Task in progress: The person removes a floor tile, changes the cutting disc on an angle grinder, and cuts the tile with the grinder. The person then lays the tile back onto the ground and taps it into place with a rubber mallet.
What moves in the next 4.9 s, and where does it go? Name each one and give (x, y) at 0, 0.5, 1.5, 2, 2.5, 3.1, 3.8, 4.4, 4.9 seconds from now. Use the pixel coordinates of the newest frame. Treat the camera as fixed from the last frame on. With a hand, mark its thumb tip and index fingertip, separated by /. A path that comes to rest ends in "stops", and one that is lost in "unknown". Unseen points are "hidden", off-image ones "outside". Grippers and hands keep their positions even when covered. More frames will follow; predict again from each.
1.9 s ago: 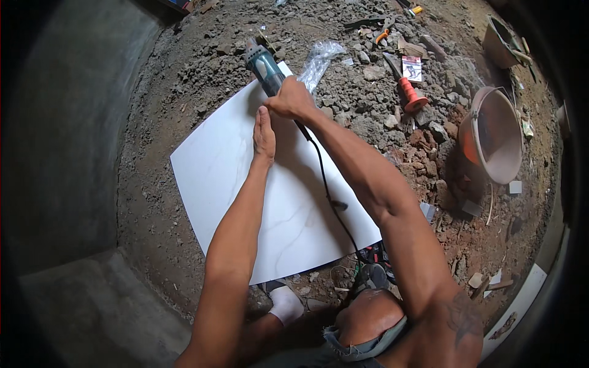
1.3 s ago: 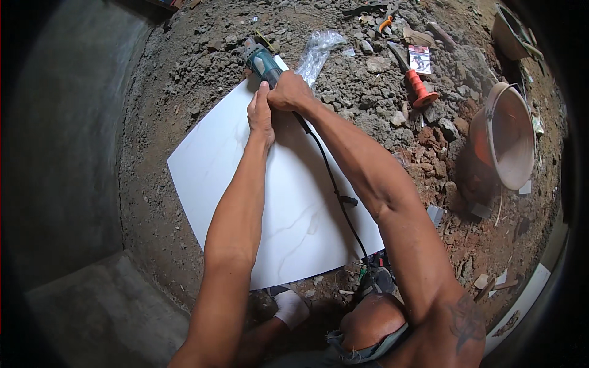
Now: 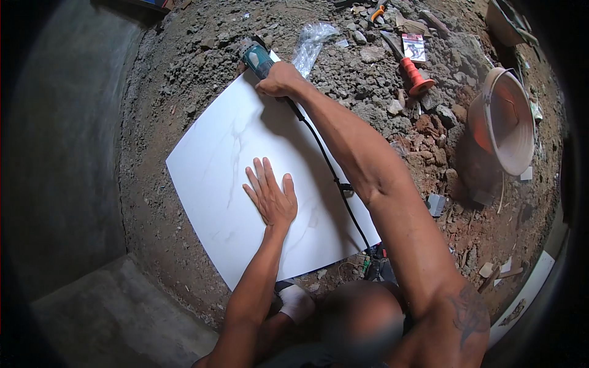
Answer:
right hand: (264, 86)/(274, 86) (264, 85)/(274, 84) (266, 86)/(276, 85) (266, 88)/(277, 87) (269, 90)/(279, 88) (270, 89)/(281, 86) (269, 94)/(282, 91) stops

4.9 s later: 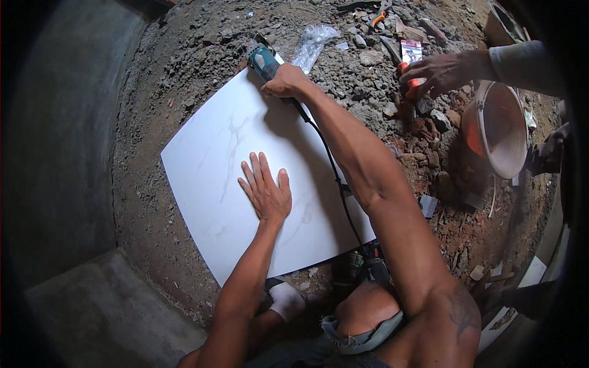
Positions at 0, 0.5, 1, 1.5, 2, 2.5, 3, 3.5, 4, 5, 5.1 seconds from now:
right hand: (268, 90)/(280, 89) (268, 91)/(282, 91) (271, 92)/(283, 93) (273, 93)/(285, 91) (274, 95)/(285, 93) (269, 90)/(283, 89) (266, 90)/(281, 89) (270, 91)/(281, 91) (271, 93)/(282, 94) (275, 98)/(286, 99) (275, 98)/(287, 98)

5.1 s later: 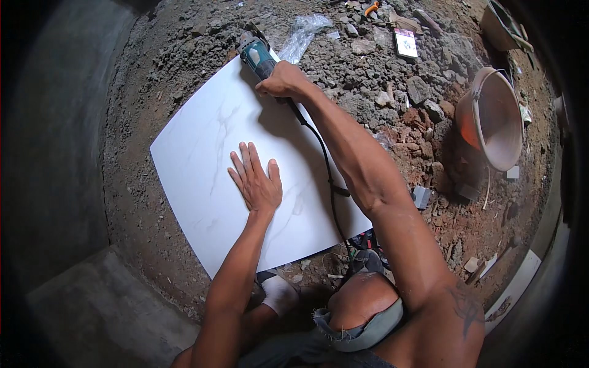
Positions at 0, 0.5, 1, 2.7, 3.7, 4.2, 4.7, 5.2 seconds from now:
right hand: (264, 88)/(277, 87) (264, 90)/(276, 90) (267, 94)/(280, 92) (255, 79)/(268, 77) (256, 84)/(271, 83) (261, 89)/(275, 88) (265, 93)/(279, 92) (264, 93)/(277, 94)

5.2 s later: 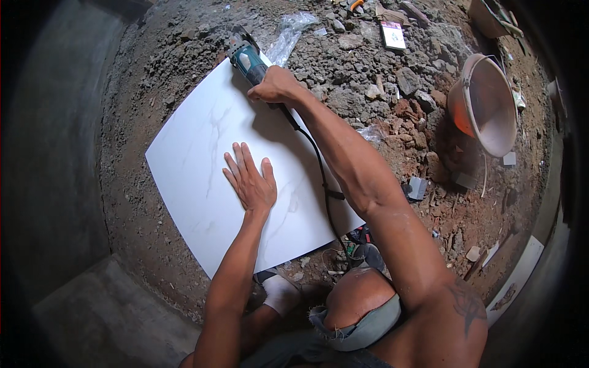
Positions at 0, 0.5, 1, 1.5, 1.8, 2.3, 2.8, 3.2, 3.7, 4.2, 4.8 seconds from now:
teal angle grinder: (249, 64) (251, 66) (252, 67) (254, 68) (256, 69) (257, 72) (258, 73) (260, 76) (262, 79) (266, 84) (269, 87)
right hand: (254, 93)/(267, 94) (255, 95)/(268, 93) (259, 95)/(272, 95) (261, 98)/(273, 99) (260, 100)/(273, 98) (261, 103)/(275, 101) (263, 106)/(278, 103) (266, 108)/(280, 107) (270, 109)/(282, 110) (271, 115)/(284, 116) (274, 120)/(287, 117)

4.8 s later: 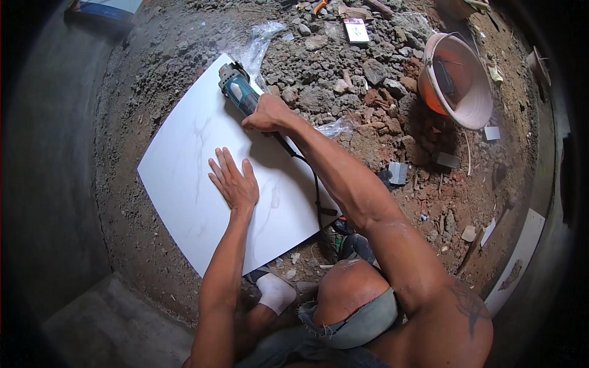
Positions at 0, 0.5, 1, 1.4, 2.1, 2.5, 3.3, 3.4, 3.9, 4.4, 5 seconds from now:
teal angle grinder: (240, 93) (247, 98) (308, 111) (374, 114) (379, 98) (379, 98) (379, 98) (379, 98) (379, 98) hidden hidden
white marble-pattern floor tile: (232, 168) (232, 168) (232, 168) (232, 168) (232, 168) (236, 162) outside outside hidden hidden hidden
right hand: (250, 123)/(262, 120) (254, 128)/(266, 127) (308, 145)/(315, 132) (368, 137)/(388, 123) (330, 165)/(345, 148) (296, 145)/(320, 154) unknown

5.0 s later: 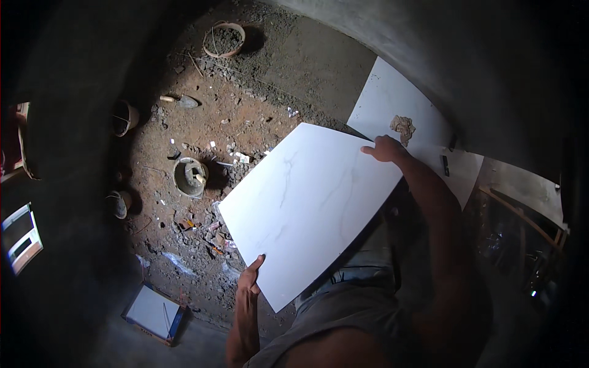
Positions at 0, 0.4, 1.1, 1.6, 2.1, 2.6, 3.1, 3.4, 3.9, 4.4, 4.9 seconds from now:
white marble-pattern floor tile: (306, 202) (283, 176) (240, 145) (217, 141) (220, 151) (217, 156) (214, 150) (217, 149) (218, 146) (222, 139) (221, 127)
handful of grey mortar: hidden hidden hidden hidden (252, 68) (255, 74) (323, 96) (329, 102) (331, 108) hidden hidden
left hand: (262, 254)/(269, 253) (251, 227)/(252, 230) (218, 160)/(213, 174) (186, 161)/(186, 172) (183, 168)/(183, 178) (177, 168)/(175, 178) (180, 156)/(175, 167) (188, 156)/(185, 164) (191, 154)/(188, 162) (193, 153)/(193, 164) (158, 144)/(169, 146)
right hand: (363, 147)/(380, 145) (324, 117)/(336, 111) (286, 119)/(297, 120) (260, 111)/(264, 109) (247, 74)/(242, 70) (255, 76)/(255, 75) (317, 96)/(317, 93) (324, 100)/(325, 98) (326, 105)/(326, 105) (304, 133)/(311, 136) (265, 146)/(277, 150)

